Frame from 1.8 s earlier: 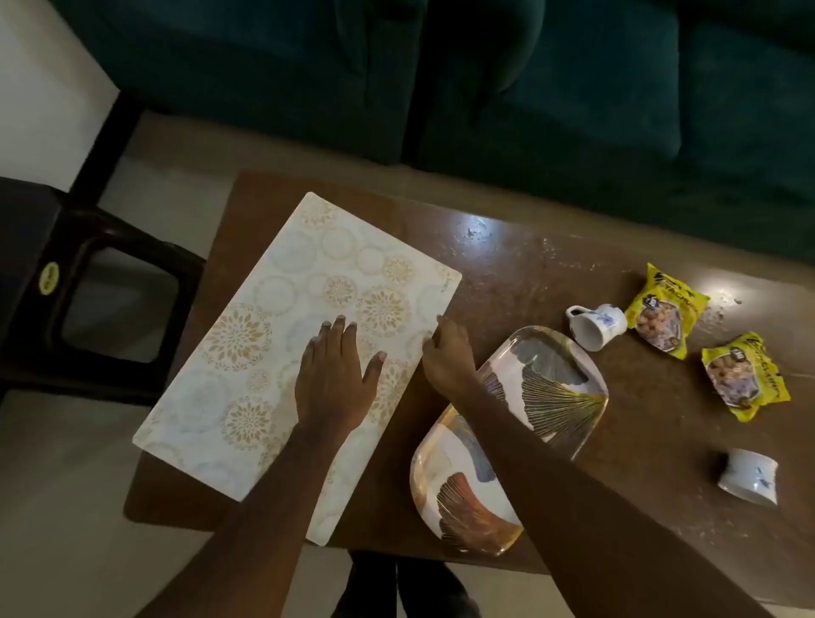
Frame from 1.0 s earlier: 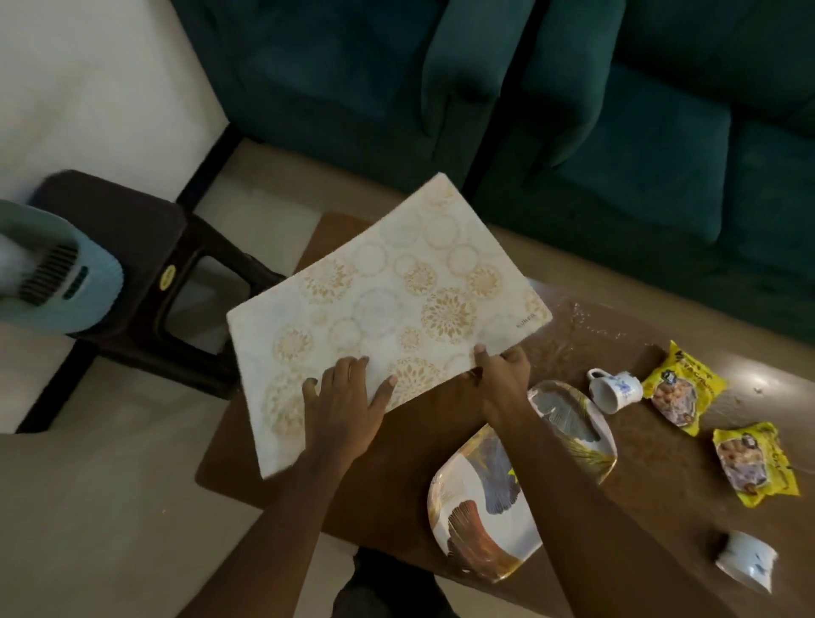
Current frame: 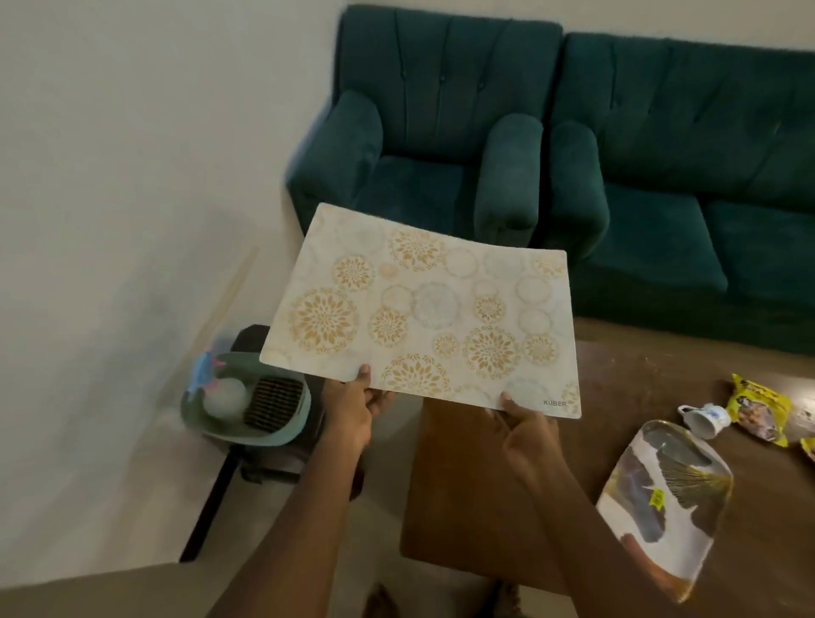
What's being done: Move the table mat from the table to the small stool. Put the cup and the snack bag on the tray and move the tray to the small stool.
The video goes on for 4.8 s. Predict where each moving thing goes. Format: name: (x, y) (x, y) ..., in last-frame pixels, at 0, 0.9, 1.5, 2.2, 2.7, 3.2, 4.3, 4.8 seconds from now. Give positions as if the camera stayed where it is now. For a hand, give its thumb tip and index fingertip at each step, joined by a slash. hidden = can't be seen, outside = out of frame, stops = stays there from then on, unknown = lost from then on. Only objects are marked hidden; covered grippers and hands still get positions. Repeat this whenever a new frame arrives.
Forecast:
white floral table mat: (433, 307) (346, 261) (320, 313) (317, 327) (314, 337) (310, 338) (301, 332) (301, 332)
left hand: (370, 370)/(358, 354) (244, 293)/(222, 286) (259, 325)/(269, 309) (234, 357)/(255, 337) (230, 365)/(249, 345) (231, 353)/(252, 340) (262, 319)/(256, 293) (318, 362)/(314, 324)
right hand: (495, 400)/(504, 388) (419, 303)/(425, 300) (375, 333)/(378, 329) (368, 344)/(373, 341) (367, 357)/(374, 355) (355, 346)/(376, 339) (302, 308)/(314, 298) (380, 360)/(401, 335)

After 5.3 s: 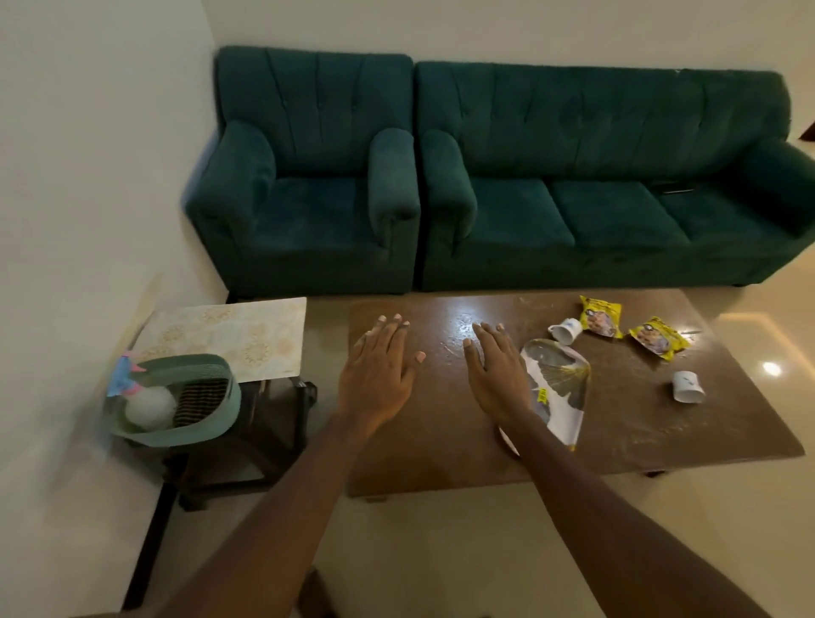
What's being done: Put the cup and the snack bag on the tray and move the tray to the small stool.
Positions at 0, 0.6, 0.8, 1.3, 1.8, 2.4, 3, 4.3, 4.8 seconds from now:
white cup with blue print: (567, 331) (567, 331) (567, 331) (567, 331) (567, 331) (573, 330) (569, 330) (543, 386) (544, 383)
white cup with blue print: (688, 387) (688, 387) (688, 387) (688, 387) (688, 387) (636, 365) (623, 368) (571, 394) (573, 393)
left hand: (419, 352)/(405, 320) (598, 343)/(576, 316) (616, 332)/(596, 309) (654, 344)/(638, 331) (660, 370)/(644, 359) (596, 346)/(581, 329) (583, 339)/(569, 317) (552, 400)/(542, 368) (578, 352)/(572, 344)
right hand: (469, 340)/(476, 323) (640, 349)/(637, 332) (658, 340)/(655, 327) (680, 347)/(682, 339) (678, 379)/(694, 368) (632, 367)/(649, 353) (615, 370)/(632, 355) (567, 409)/(575, 380) (620, 391)/(615, 363)

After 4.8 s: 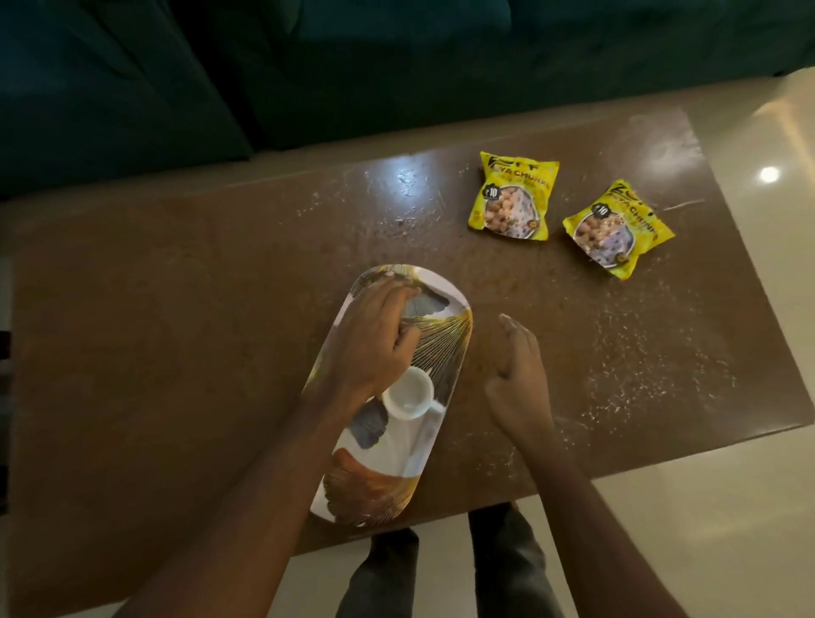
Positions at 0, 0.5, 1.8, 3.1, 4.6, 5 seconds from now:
leaf-patterned serving tray: (386, 392) (386, 392) (386, 392) (382, 393) outside outside
yellow snack bag: (514, 198) (514, 198) (465, 214) (357, 448) outside outside
yellow snack bag: (618, 229) (618, 229) (553, 208) (409, 324) (92, 420) outside
left hand: (407, 323)/(413, 291) (508, 221)/(489, 204) (474, 218)/(448, 212) (365, 455)/(329, 450) outside outside
right hand: (497, 382)/(501, 318) (580, 259)/(604, 233) (560, 228)/(573, 214) (416, 311)/(427, 273) (72, 402)/(123, 314) outside

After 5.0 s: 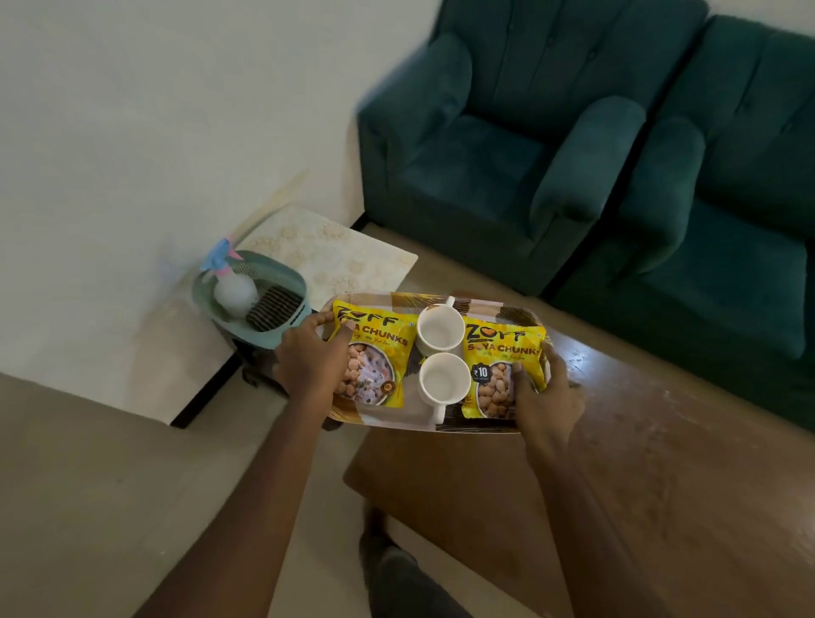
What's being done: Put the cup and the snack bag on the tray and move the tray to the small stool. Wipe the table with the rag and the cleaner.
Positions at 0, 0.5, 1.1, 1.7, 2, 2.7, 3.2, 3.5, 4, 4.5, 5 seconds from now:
leaf-patterned serving tray: (433, 363) (370, 251) (333, 217) (326, 261) (325, 269) (324, 275) (323, 275) (316, 265) stops
yellow snack bag: (369, 354) (311, 232) (283, 188) (285, 239) (285, 247) (284, 250) (282, 249) (274, 242) stops
yellow snack bag: (503, 368) (425, 255) (359, 218) (347, 263) (344, 271) (340, 275) stops
left hand: (349, 317)/(334, 316) (290, 193)/(279, 192) (275, 155)/(271, 156) (278, 218)/(277, 213) (276, 227)/(276, 221) (273, 234)/(271, 229) (268, 232)/(265, 225) (256, 228)/(259, 227) (216, 265)/(231, 241) (226, 282)/(236, 257) (218, 265)/(219, 240)
right hand: (517, 361)/(545, 346) (438, 246)/(470, 239) (371, 216)/(396, 219) (354, 262)/(373, 272) (350, 271)/(368, 279) (344, 278)/(369, 283) (343, 275)/(368, 282) (338, 252)/(352, 260) (264, 255)/(263, 259) (252, 325)/(278, 294) (266, 284)/(270, 281)

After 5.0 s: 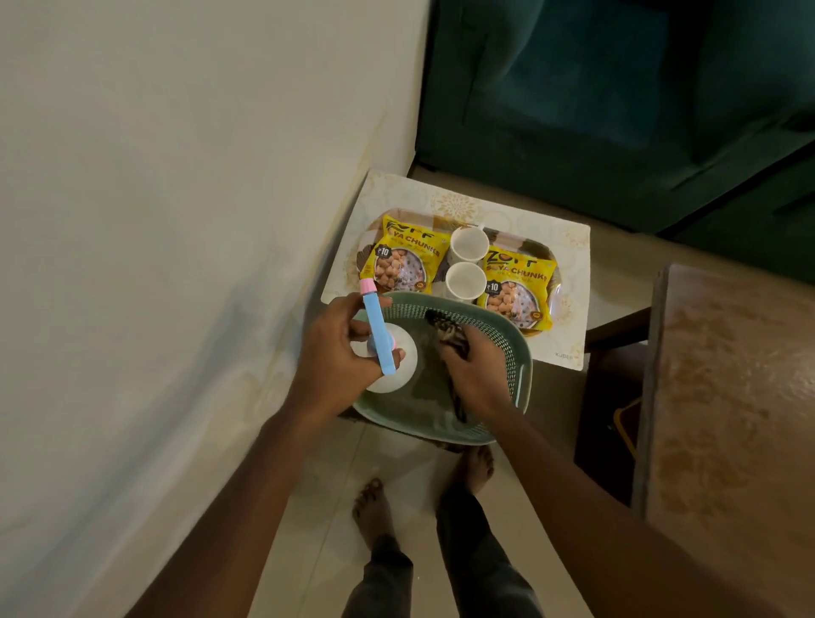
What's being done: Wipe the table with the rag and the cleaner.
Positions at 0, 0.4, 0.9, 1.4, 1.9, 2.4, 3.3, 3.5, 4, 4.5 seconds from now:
spray bottle with blue and pink trigger: (383, 350) (380, 336) (548, 469) outside outside outside outside outside outside outside
dark checkered rag: (453, 357) (518, 382) (753, 514) outside outside outside outside outside outside outside
left hand: (401, 351)/(375, 298) (402, 339)/(367, 281) (713, 600)/(614, 392) unknown
right hand: (444, 343)/(445, 334) (557, 361)/(517, 338) outside/(798, 468) unknown

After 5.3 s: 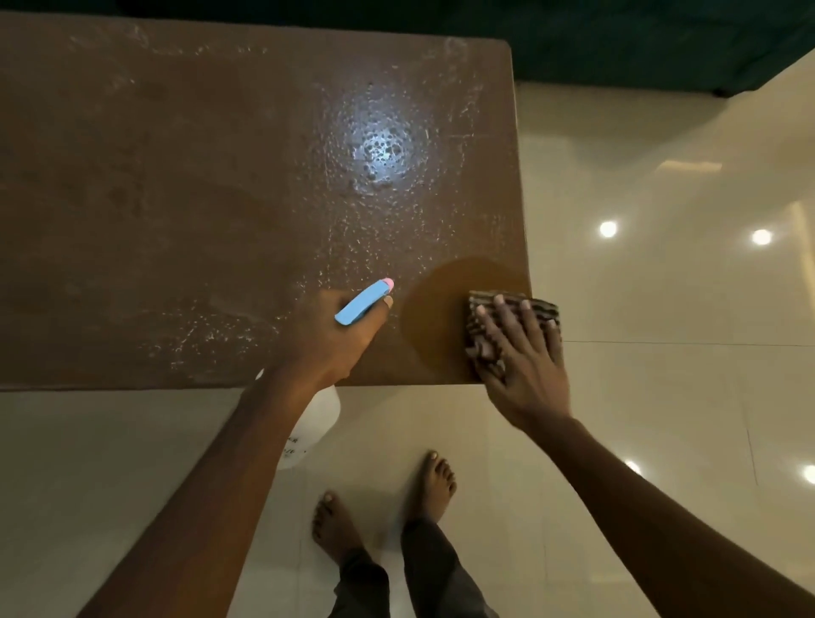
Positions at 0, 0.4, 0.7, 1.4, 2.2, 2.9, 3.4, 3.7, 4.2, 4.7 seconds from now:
spray bottle with blue and pink trigger: (316, 398) (316, 380) (321, 367) (343, 312) (303, 239) (318, 193) (324, 164) (330, 145) (353, 122) (359, 92)
dark checkered rag: (512, 334) (445, 341) (507, 300) (499, 316) (499, 224) (498, 212) (458, 125) (468, 163) (441, 142) (505, 98)
left hand: (393, 295)/(369, 327) (387, 278)/(369, 313) (397, 268)/(380, 297) (419, 201)/(390, 247) (372, 130)/(361, 185) (400, 99)/(382, 151) (384, 50)/(377, 105) (383, 33)/(377, 93) (396, 5)/(400, 61) outside/(408, 49)
right hand: (478, 357)/(486, 308) (411, 382)/(407, 327) (463, 303)/(494, 266) (460, 332)/(478, 290) (463, 240)/(483, 199) (459, 220)/(485, 191) (412, 134)/(433, 100) (444, 190)/(441, 155) (422, 175)/(410, 138) (471, 106)/(495, 79)

